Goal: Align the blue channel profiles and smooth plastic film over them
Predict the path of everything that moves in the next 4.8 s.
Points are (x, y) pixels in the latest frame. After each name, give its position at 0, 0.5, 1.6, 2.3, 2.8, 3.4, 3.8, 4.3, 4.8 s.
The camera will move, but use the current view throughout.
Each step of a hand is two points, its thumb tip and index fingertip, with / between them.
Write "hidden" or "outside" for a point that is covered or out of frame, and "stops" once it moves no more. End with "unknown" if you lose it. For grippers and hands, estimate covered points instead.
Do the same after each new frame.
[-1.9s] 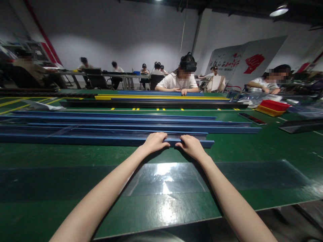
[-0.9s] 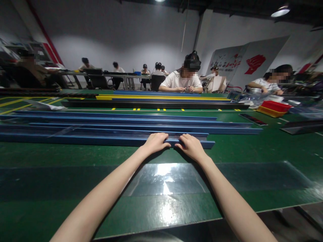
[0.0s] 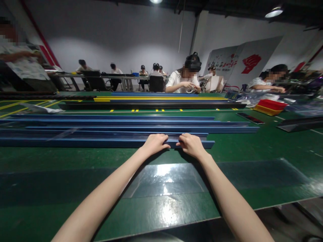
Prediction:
long blue channel profile: (89, 142) (97, 141) (97, 141) (105, 142) stops
right hand: (177, 143)/(181, 143) (188, 142)/(191, 143) (177, 142)/(181, 143) (185, 142)/(189, 143) (182, 144)/(185, 143) (180, 144)/(184, 144) (180, 144)/(181, 141) stops

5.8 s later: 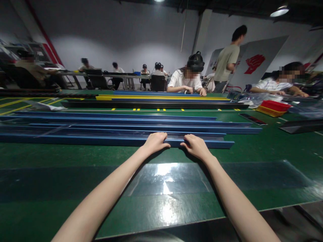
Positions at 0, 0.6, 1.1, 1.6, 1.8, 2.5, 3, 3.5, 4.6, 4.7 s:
left hand: (170, 146)/(165, 141) (170, 146)/(166, 141) (170, 146)/(166, 141) (171, 146)/(166, 141) (171, 146)/(166, 142) (169, 145)/(167, 142) (161, 146)/(159, 140) (161, 146)/(154, 141) (160, 146)/(156, 137) (160, 145)/(156, 137)
right hand: (181, 143)/(184, 143) (178, 142)/(181, 142) (178, 142)/(180, 143) (178, 143)/(181, 143) (178, 143)/(180, 143) (178, 143)/(181, 144) (177, 142)/(181, 144) (169, 143)/(173, 143) (174, 142)/(177, 143) (177, 142)/(180, 143)

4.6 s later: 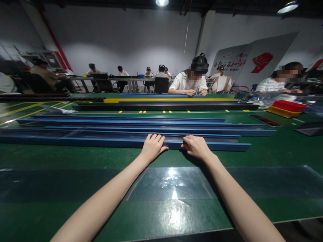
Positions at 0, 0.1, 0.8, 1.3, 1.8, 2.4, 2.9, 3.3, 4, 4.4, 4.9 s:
long blue channel profile: (119, 142) (121, 142) (123, 142) (125, 142) stops

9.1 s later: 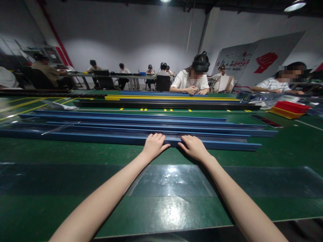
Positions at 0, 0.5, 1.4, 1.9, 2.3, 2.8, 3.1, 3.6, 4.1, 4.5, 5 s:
long blue channel profile: (128, 139) (128, 139) (128, 139) (128, 139) (128, 139) (128, 139) (128, 139) (128, 139) (131, 139) (141, 139) (142, 139)
right hand: (179, 143)/(181, 142) (179, 143)/(182, 143) (179, 144)/(181, 143) (179, 143)/(181, 143) (179, 144)/(181, 143) (179, 143)/(181, 143) (179, 143)/(181, 142) (176, 142)/(178, 143) (180, 141)/(182, 142) (190, 140)/(192, 142) (185, 142)/(188, 142)

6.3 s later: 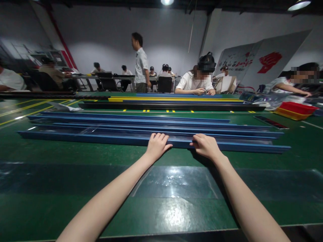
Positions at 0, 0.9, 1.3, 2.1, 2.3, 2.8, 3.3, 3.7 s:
right hand: (192, 143)/(195, 144) (182, 144)/(186, 143) (186, 143)/(189, 143) (186, 145)/(187, 143) (184, 145)/(184, 141) stops

